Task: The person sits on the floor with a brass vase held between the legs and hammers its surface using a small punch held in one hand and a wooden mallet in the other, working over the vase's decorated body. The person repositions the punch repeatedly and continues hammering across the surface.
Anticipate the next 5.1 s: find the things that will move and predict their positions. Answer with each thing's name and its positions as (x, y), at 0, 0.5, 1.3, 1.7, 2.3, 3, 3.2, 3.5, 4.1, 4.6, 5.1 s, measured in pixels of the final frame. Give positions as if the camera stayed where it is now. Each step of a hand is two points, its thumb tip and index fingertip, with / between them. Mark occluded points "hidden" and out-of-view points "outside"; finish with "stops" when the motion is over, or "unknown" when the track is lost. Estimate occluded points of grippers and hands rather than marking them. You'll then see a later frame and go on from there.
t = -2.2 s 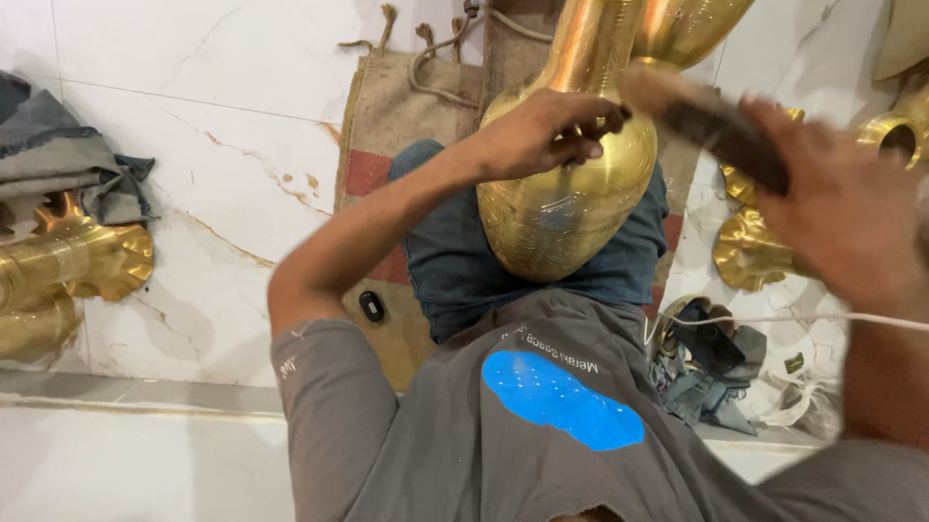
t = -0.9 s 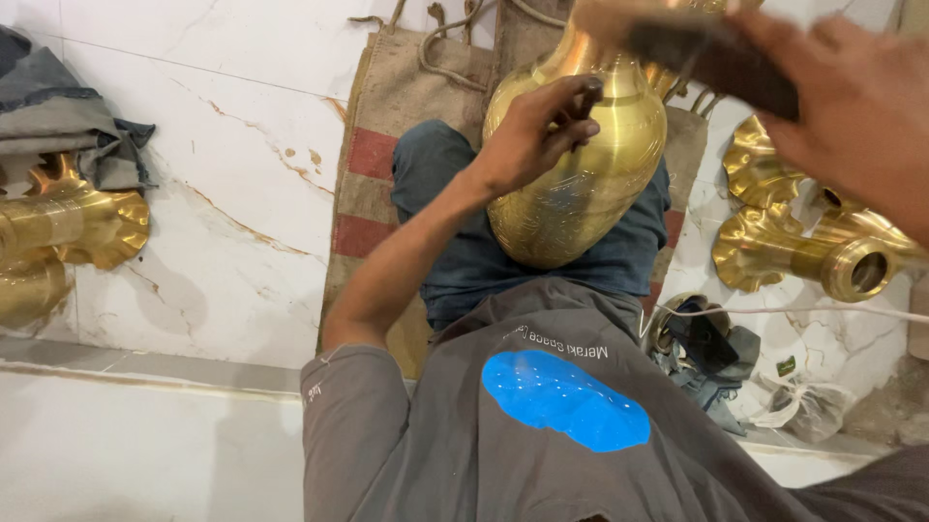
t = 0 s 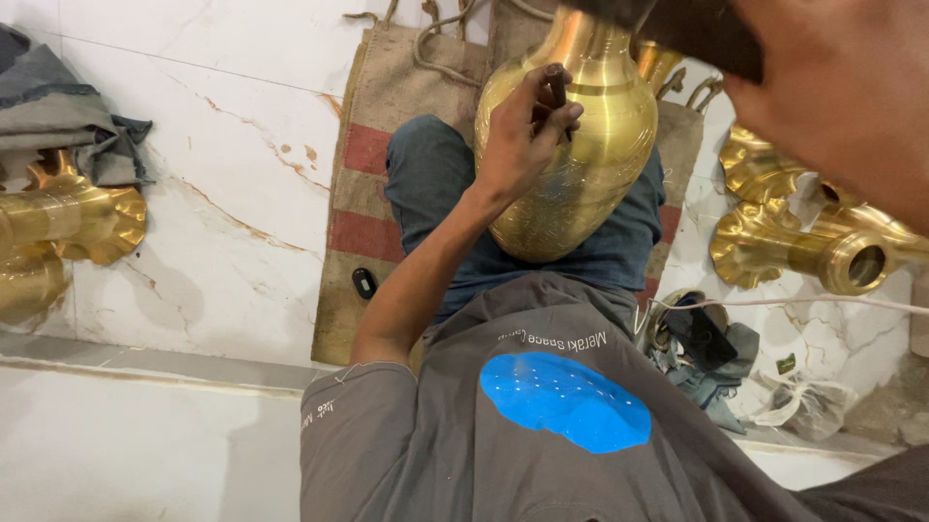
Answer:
small metal punch: (557, 93) (587, 90) (593, 91) (557, 88) (553, 91) (583, 106) (612, 122) (622, 162) (626, 141) (543, 115) (558, 88)
long wooden mallet stick: (733, 36) (772, 64) (729, 202) (739, 119) (741, 121) (743, 124) (731, 172) (780, 224) (780, 189) (709, 66) (722, 118)
left hand: (576, 108)/(565, 73) (594, 117)/(598, 78) (576, 117)/(615, 78) (576, 113)/(568, 63) (572, 110)/(561, 67) (594, 126)/(601, 83) (602, 146)/(631, 111) (599, 176)/(642, 159) (607, 163)/(641, 139) (569, 126)/(558, 102) (577, 119)/(572, 73)
right hand: (725, 69)/(725, 7) (747, 95)/(751, 15) (704, 219)/(758, 166) (717, 151)/(731, 58) unknown

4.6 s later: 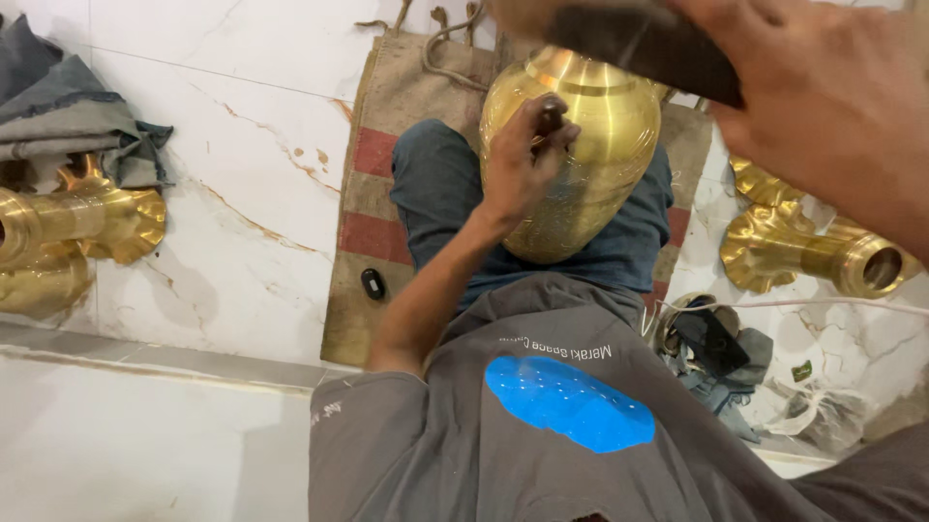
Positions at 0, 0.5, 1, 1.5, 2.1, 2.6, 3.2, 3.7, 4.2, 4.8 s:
small metal punch: (549, 117) (564, 91) (580, 106) (524, 157) (537, 116) (556, 109) (549, 72) (524, 114) (515, 118) (579, 114)
long wooden mallet stick: (711, 65) (727, 118) (750, 105) (712, 105) (753, 117) (715, 77) (761, 159) (686, 63) (689, 93) (735, 146)
left hand: (575, 128)/(563, 104) (582, 121)/(578, 76) (589, 127)/(591, 99) (553, 138)/(540, 128) (565, 126)/(549, 104) (577, 127)/(569, 104) (583, 86)/(576, 54) (550, 124)/(535, 94) (545, 124)/(530, 106) (586, 135)/(599, 103)
right hand: (730, 107)/(675, 13) (730, 164)/(722, 61) (745, 133)/(759, 47) (646, 123)/(541, 74) (743, 140)/(677, 64) (723, 114)/(698, 29) (727, 188)/(784, 121) (692, 101)/(673, 35) (677, 93)/(615, 35) (722, 153)/(738, 83)

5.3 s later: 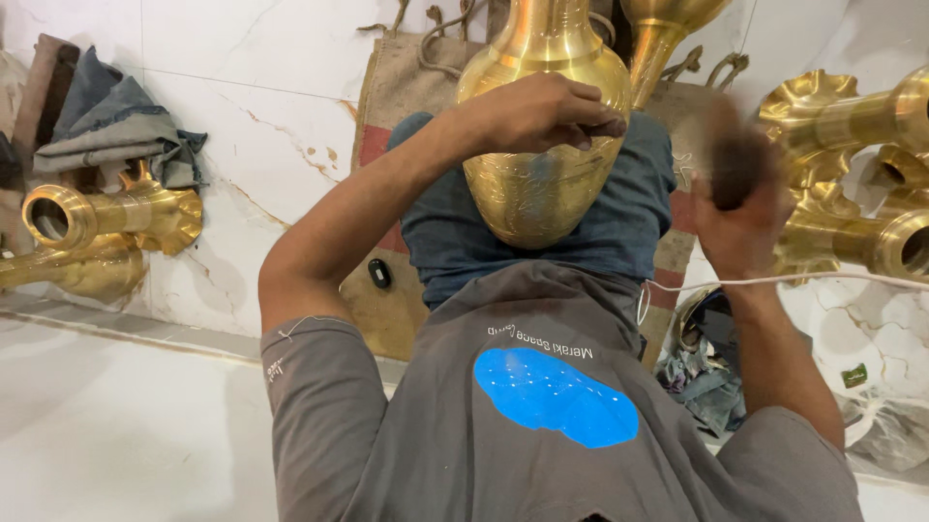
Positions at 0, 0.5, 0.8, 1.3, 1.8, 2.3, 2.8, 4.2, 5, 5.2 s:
small metal punch: (601, 128) (597, 103) (591, 104) (555, 80) (542, 103) (510, 147) (510, 109) (526, 52) (520, 126) (515, 111)
long wooden mallet stick: (734, 171) (680, 166) (743, 120) (714, 110) (708, 83) (705, 86) (685, 84) (712, 138) (718, 90) (687, 70)
left hand: (587, 147)/(620, 127) (580, 125)/(621, 89) (578, 127)/(603, 98) (570, 109)/(570, 63) (564, 116)/(559, 82) (536, 132)/(521, 122) (537, 114)/(511, 89) (553, 70)/(551, 36) (548, 125)/(539, 106) (541, 119)/(527, 101)
right hand: (701, 175)/(752, 145) (686, 190)/(718, 131) (711, 139)/(757, 66) (721, 136)/(691, 56) (702, 94)/(676, 9) (618, 99)/(527, 57) (702, 99)/(630, 21) (678, 191)/(720, 117) (732, 102)/(650, 50) (675, 86)/(647, 8)

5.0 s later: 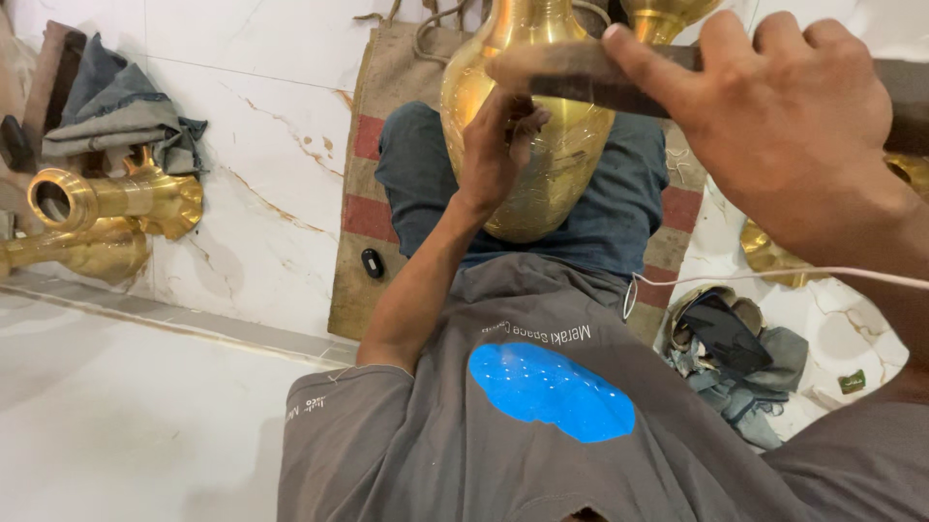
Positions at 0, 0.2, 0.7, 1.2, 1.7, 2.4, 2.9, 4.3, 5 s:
small metal punch: (514, 119) (508, 104) (517, 116) (591, 113) (588, 97) (513, 110) (542, 91) (520, 141) (356, 109)
long wooden mallet stick: (704, 84) (667, 63) (700, 95) (760, 126) (653, 157) (699, 93) (684, 108) (659, 121) (680, 103)
left hand: (542, 118)/(533, 99) (535, 112)/(520, 93) (543, 116)/(534, 93) (576, 136)/(608, 108) (577, 122)/(610, 82) (534, 114)/(525, 99) (554, 115)/(553, 71) (538, 131)/(533, 125) (352, 95)/(346, 89)
right hand: (719, 97)/(636, 42) (657, 80)/outside (699, 99)/(634, 52) (704, 160)/(788, 108) (649, 189)/(679, 132) (676, 91)/(623, 40) (698, 135)/(661, 52) (676, 144)/(599, 70) (656, 141)/(696, 68)

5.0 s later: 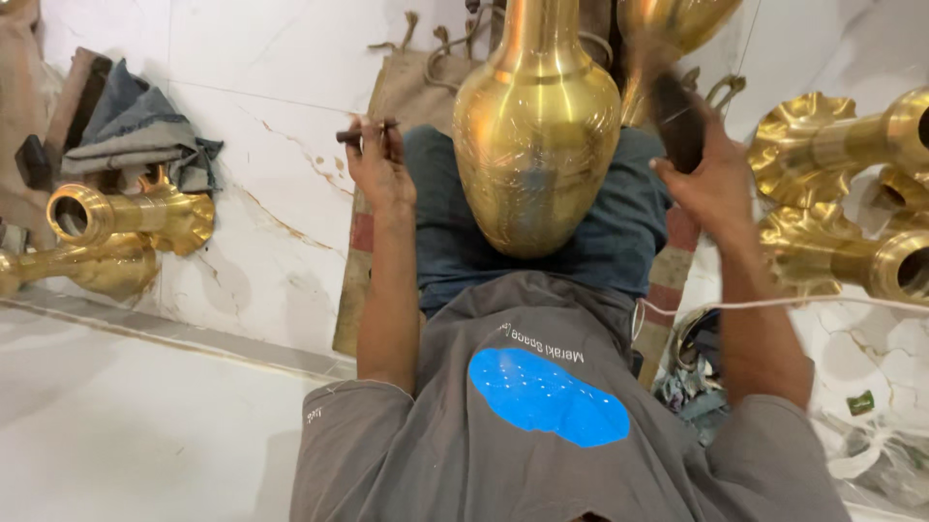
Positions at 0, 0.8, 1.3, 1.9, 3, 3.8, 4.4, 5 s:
small metal punch: (366, 132) (428, 128) (592, 69) (598, 93) (605, 121) (614, 161) (613, 139) (570, 87)
long wooden mallet stick: (679, 128) (648, 108) (718, 170) (761, 150) (694, 176) (676, 245) (701, 199) (719, 120)
left hand: (363, 119)/(357, 113) (429, 108)/(430, 110) (601, 101)/(607, 55) (591, 120)/(613, 83) (590, 144)/(619, 114) (588, 176)/(608, 166) (599, 155)/(617, 142) (584, 115)/(587, 83)
right hand: (657, 163)/(694, 95) (613, 142)/(648, 88) (671, 219)/(719, 181) (695, 166)/(738, 139) (682, 206)/(722, 142) (655, 258)/(700, 229) (672, 226)/(719, 186) (709, 152)/(729, 63)

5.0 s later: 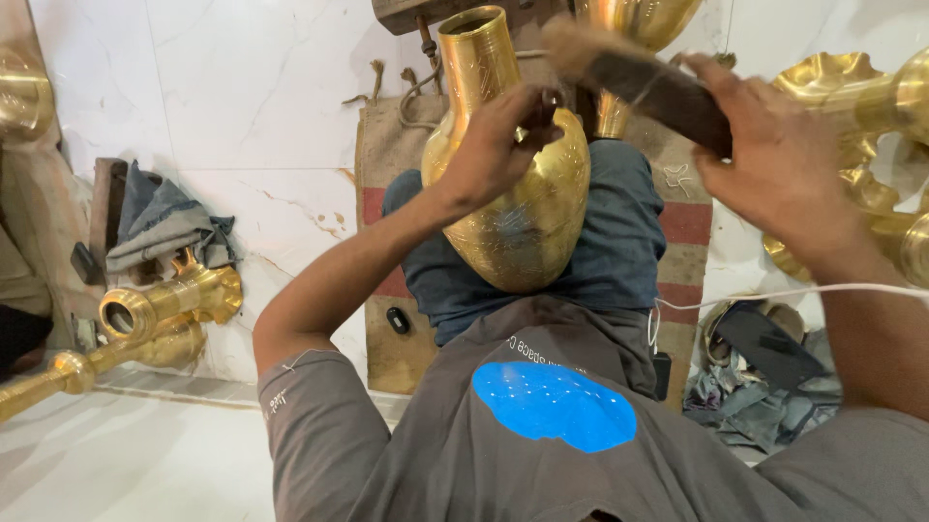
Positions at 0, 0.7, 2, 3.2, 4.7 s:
small metal punch: (541, 112) (598, 161) (597, 146) (587, 98) (580, 147)
long wooden mallet stick: (704, 119) (719, 199) (725, 163) (719, 203) (674, 199)
left hand: (561, 136)/(558, 104) (579, 182)/(600, 170) (583, 172)/(608, 143) (590, 127)/(615, 86) (560, 170)/(598, 139)
right hand: (699, 151)/(702, 61) (670, 223)/(718, 188) (680, 196)/(713, 150) (690, 212)/(738, 195) (641, 234)/(688, 182)

